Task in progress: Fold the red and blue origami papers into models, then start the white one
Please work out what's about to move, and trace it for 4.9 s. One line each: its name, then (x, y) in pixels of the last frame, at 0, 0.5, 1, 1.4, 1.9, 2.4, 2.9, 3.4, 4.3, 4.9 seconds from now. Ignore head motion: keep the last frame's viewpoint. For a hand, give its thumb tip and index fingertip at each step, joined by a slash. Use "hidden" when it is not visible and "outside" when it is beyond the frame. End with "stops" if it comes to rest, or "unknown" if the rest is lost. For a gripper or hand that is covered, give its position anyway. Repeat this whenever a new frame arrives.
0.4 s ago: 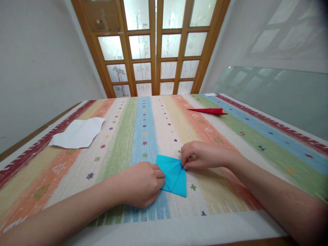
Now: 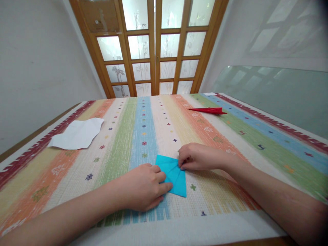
left hand: (165, 198)/(168, 191) (166, 209)/(168, 196) (164, 209)/(166, 195) (165, 210)/(166, 197) (164, 211)/(167, 197) (170, 189)/(166, 186) (174, 199)/(174, 183) (173, 197)/(173, 183) (173, 195)/(170, 185) (166, 185)/(165, 181)
right hand: (183, 168)/(180, 171) (184, 169)/(179, 170) (179, 179)/(181, 171) (182, 167)/(184, 163) (185, 157)/(181, 158) (187, 167)/(183, 163) (185, 163)/(184, 164) (183, 161)/(183, 163) (184, 157)/(179, 158) (187, 170)/(191, 166)

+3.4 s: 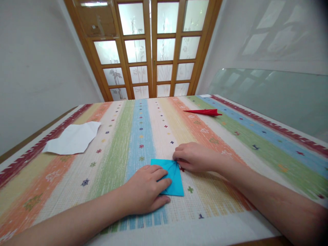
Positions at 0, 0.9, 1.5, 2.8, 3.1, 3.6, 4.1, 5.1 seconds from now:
blue origami paper: (171, 175) (170, 175) (170, 173) (172, 177) (168, 179) (167, 178) (164, 171) (163, 168)
left hand: (171, 201)/(171, 186) (170, 199)/(168, 188) (163, 189)/(163, 185) (160, 178)/(163, 179) (154, 169)/(159, 171) (155, 172)/(160, 170) (155, 179)/(161, 179) (155, 192)/(169, 193)
right hand: (180, 163)/(180, 165) (181, 159)/(176, 160) (184, 172)/(188, 168) (172, 163)/(165, 151) (174, 173)/(169, 169) (181, 186)/(168, 173) (173, 172)/(166, 167) (170, 172)/(167, 167)

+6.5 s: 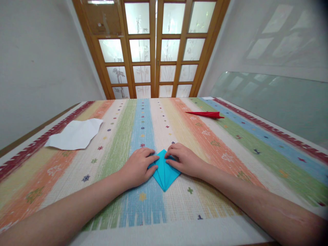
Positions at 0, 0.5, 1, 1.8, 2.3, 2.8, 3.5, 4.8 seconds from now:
left hand: (157, 167)/(160, 159) (156, 160)/(155, 143) (156, 160)/(156, 143) (159, 161)/(160, 156) (158, 159)/(157, 158) (152, 160)/(156, 161) (158, 162)/(158, 157) (155, 157)/(150, 163)
right hand: (168, 161)/(166, 160) (169, 160)/(166, 161) (169, 160)/(166, 161) (166, 163)/(163, 144) (162, 163)/(163, 159) (168, 161)/(165, 162) (164, 157)/(163, 162) (164, 156)/(171, 161)

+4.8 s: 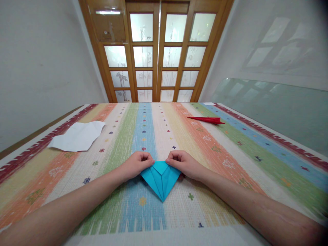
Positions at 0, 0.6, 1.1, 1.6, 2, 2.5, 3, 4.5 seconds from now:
blue origami paper: (161, 179) (158, 173) (159, 173) (159, 173) (159, 174) (159, 173) (159, 173) (165, 171)
left hand: (156, 161)/(150, 167) (152, 154)/(146, 160) (153, 153)/(147, 159) (152, 154)/(147, 159) (153, 154)/(148, 158) (153, 154)/(149, 159) (154, 156)/(147, 161) (154, 159)/(153, 156)
right hand: (165, 160)/(171, 166) (166, 159)/(170, 165) (168, 158)/(172, 163) (168, 159)/(172, 164) (168, 159)/(172, 163) (168, 159)/(172, 163) (167, 158)/(170, 162) (168, 153)/(171, 161)

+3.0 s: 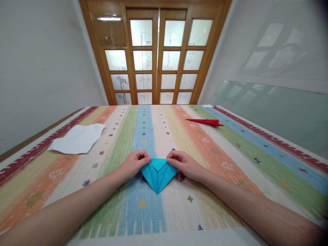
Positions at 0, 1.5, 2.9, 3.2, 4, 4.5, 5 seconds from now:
blue origami paper: (158, 175) (164, 173) (165, 171) (163, 166) (160, 169) (161, 169) (162, 166)
left hand: (153, 158)/(147, 163) (154, 161)/(153, 158) (157, 170)/(159, 163) (157, 170)/(157, 156) (157, 164)/(157, 153) (156, 166)/(157, 152) (156, 169)/(158, 151)
right hand: (166, 160)/(169, 164) (167, 155)/(170, 163) (169, 152)/(170, 159) (170, 154)/(166, 148) (164, 165)/(166, 159) (169, 166)/(166, 158) (174, 160)/(168, 155)

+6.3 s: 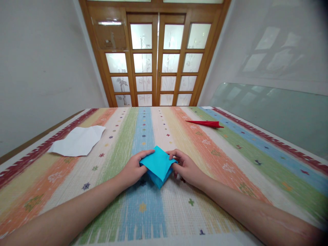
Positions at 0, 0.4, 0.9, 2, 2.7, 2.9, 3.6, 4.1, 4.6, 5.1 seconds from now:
blue origami paper: (158, 166) (161, 173) (160, 174) (160, 170) (159, 173) (160, 172) (155, 176) (159, 186) (153, 177) (156, 175)
left hand: (150, 165)/(155, 151) (150, 169)/(160, 158) (149, 156)/(159, 158) (154, 159)/(155, 156) (156, 162)/(156, 154) (156, 162)/(154, 152) (156, 159)/(157, 163) (161, 165)/(160, 171) (154, 156)/(152, 166) (149, 150)/(148, 158)
right hand: (170, 164)/(171, 160) (168, 169)/(160, 160) (168, 160)/(164, 166) (176, 152)/(161, 157) (167, 160)/(158, 159) (167, 159)/(159, 153) (163, 166)/(156, 154) (161, 169)/(156, 159) (160, 177)/(156, 157) (163, 175)/(157, 156)

